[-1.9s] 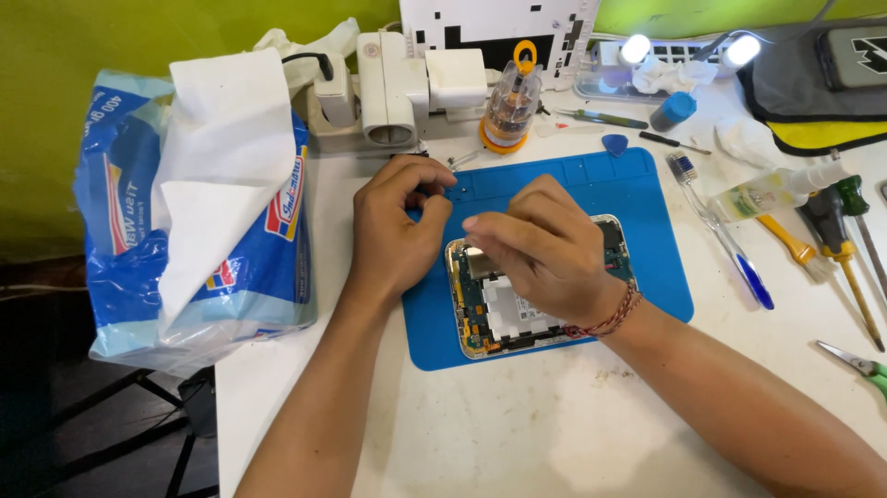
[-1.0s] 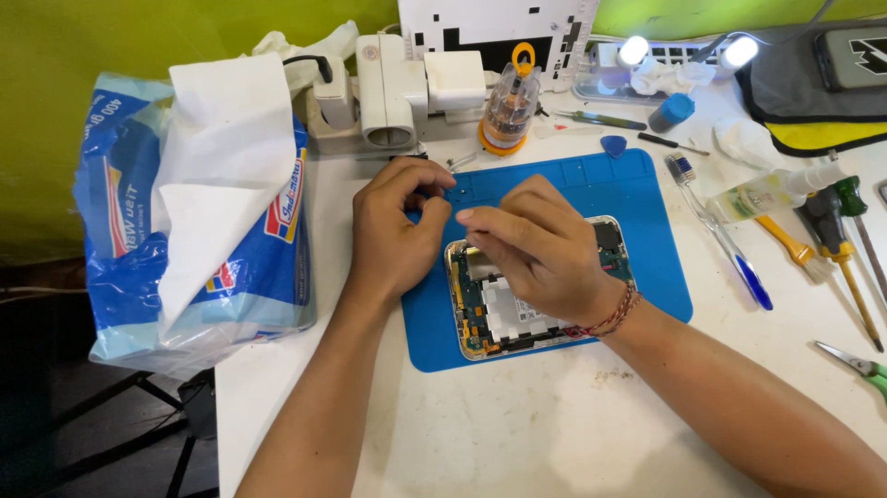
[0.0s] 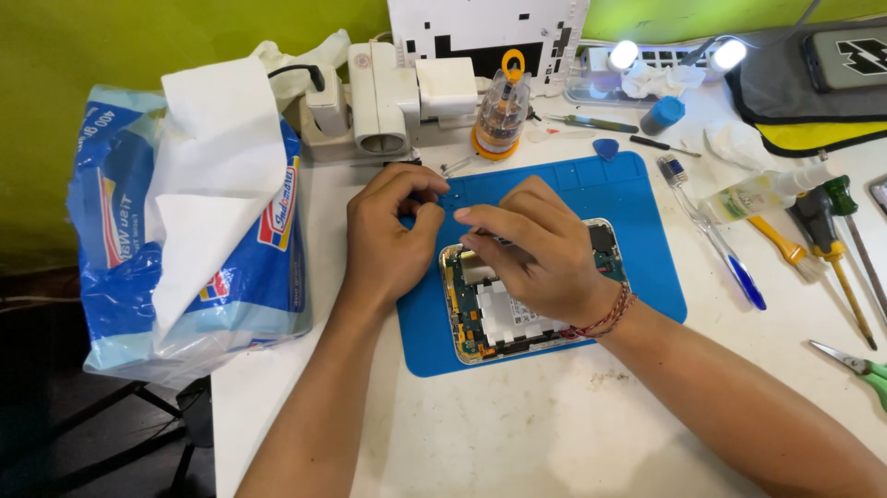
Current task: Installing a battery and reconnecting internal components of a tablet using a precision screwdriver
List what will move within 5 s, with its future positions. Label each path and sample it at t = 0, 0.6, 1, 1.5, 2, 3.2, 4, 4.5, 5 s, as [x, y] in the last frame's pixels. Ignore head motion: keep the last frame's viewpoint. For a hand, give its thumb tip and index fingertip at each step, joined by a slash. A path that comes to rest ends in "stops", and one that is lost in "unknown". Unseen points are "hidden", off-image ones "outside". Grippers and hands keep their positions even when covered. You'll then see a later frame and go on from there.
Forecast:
slim metal precision screwdriver: [488, 235] [489, 237] [489, 238] [490, 239] [500, 228] [500, 171] [502, 171] [502, 177] [505, 178]
left hand: [427, 206]/[448, 188] [428, 206]/[449, 190] [428, 205]/[449, 189] [429, 207]/[450, 191] [428, 205]/[449, 189] [437, 199]/[445, 184] stops
right hand: [469, 230]/[459, 213] [472, 232]/[450, 212] [473, 233]/[451, 212] [477, 231]/[463, 216] [478, 223]/[470, 198] [522, 164]/[519, 151] [531, 157]/[524, 148] [525, 163]/[519, 153] [539, 158]/[533, 142]

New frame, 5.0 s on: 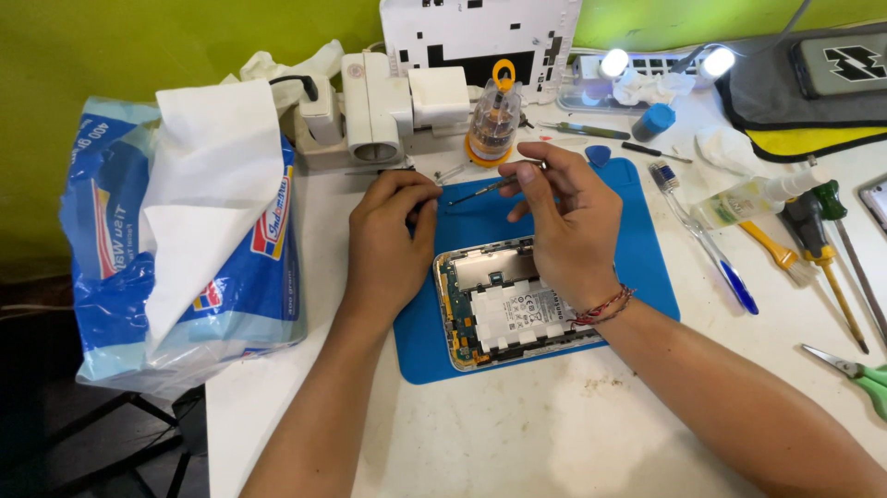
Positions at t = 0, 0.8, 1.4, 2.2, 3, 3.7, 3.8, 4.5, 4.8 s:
left hand: [430, 201]/[440, 190] [429, 211]/[443, 192] [424, 211]/[443, 191] [449, 207]/[450, 195] [444, 203]/[448, 198] [458, 212]/[445, 196] [468, 210]/[448, 195] [448, 203]/[446, 203] [451, 205]/[445, 200]
right hand: [529, 165]/[523, 150] [508, 182]/[503, 153] [494, 188]/[489, 151] [519, 174]/[517, 147] [515, 176]/[517, 147] [522, 173]/[523, 147] stops

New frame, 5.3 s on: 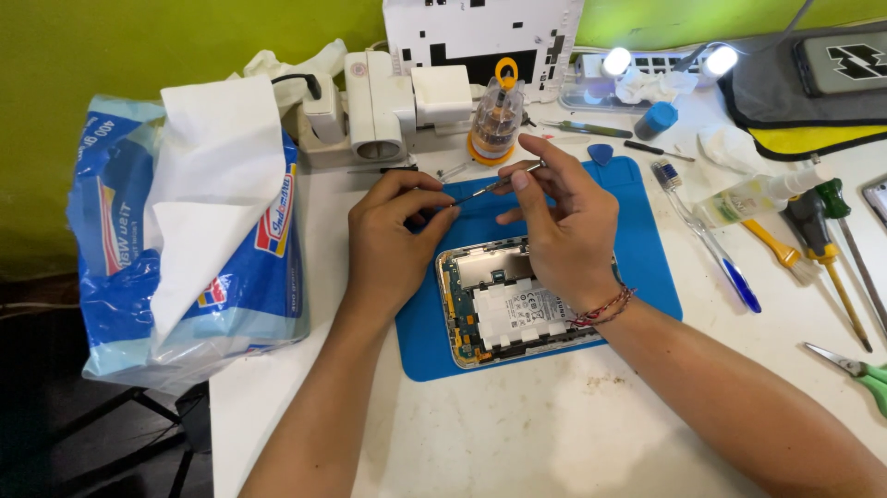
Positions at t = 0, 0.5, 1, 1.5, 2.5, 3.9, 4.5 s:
slim metal precision screwdriver: [499, 183] [504, 179] [499, 186] [507, 183] [511, 259] [495, 271] [492, 276]
left hand: [453, 205]/[449, 200] [453, 201]/[451, 198] [451, 204]/[449, 201] [477, 221]/[455, 190] [487, 251]/[473, 211] [488, 259]/[478, 221] [461, 287]/[471, 268]
right hand: [525, 175]/[526, 140] [537, 173]/[541, 136] [527, 183]/[529, 141] [538, 177]/[542, 135] [539, 245]/[535, 216] [502, 257]/[489, 240] [494, 259]/[483, 243]

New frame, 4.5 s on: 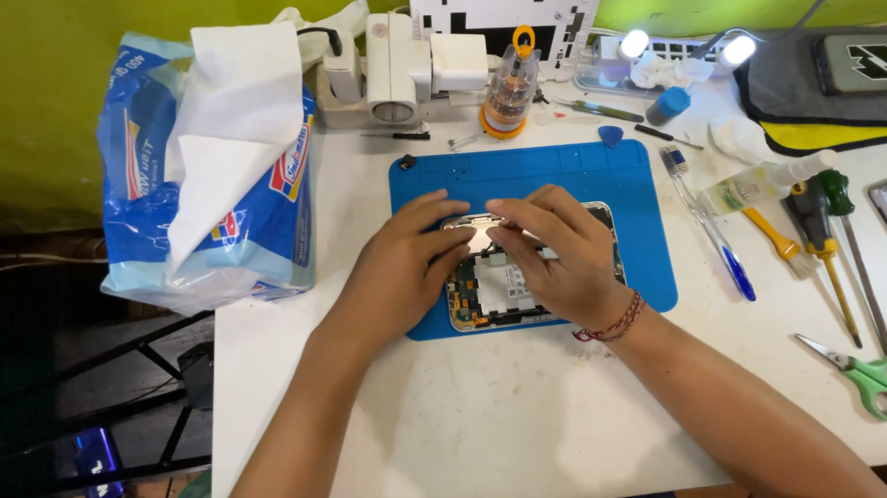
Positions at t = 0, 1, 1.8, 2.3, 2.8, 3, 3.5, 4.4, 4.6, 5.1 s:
slim metal precision screwdriver: [496, 235] [494, 233] [494, 242] [530, 214] [494, 133] [490, 134] [488, 133] [540, 251] [538, 252] [535, 259]
left hand: [465, 250]/[476, 233] [483, 300]/[474, 233] [486, 301]/[473, 232] [484, 301]/[464, 223] [483, 304]/[463, 225] [482, 301]/[464, 224] [482, 300]/[462, 224] [492, 290]/[490, 270] [489, 283]/[490, 275] [482, 280]/[484, 275]
right hand: [499, 220]/[490, 201] [501, 217]/[486, 196] [502, 223]/[489, 205] [541, 202]/[557, 151] [497, 122]/[502, 117] [494, 119]/[498, 111] [493, 121]/[496, 114] [566, 235]/[561, 230] [559, 238]/[555, 235] [551, 245]/[550, 242]

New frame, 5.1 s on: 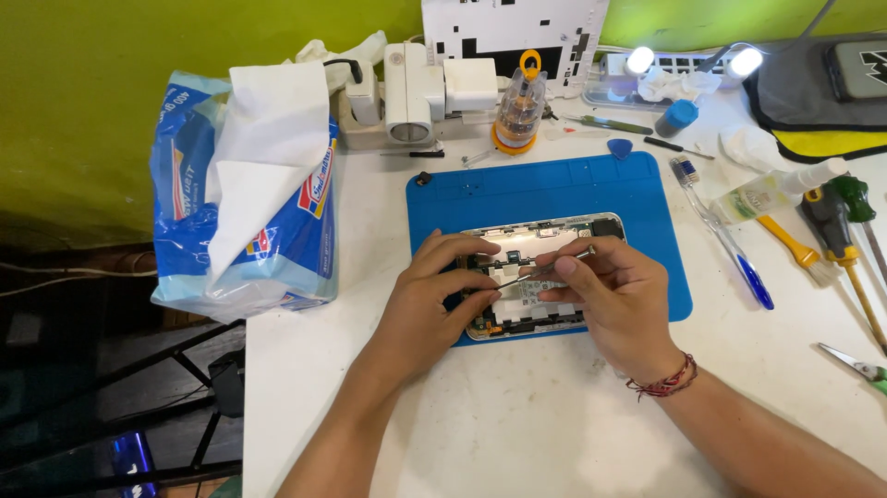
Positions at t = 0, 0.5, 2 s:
right hand: [562, 256]/[561, 253] [563, 266]/[563, 261] [557, 275]/[556, 274]

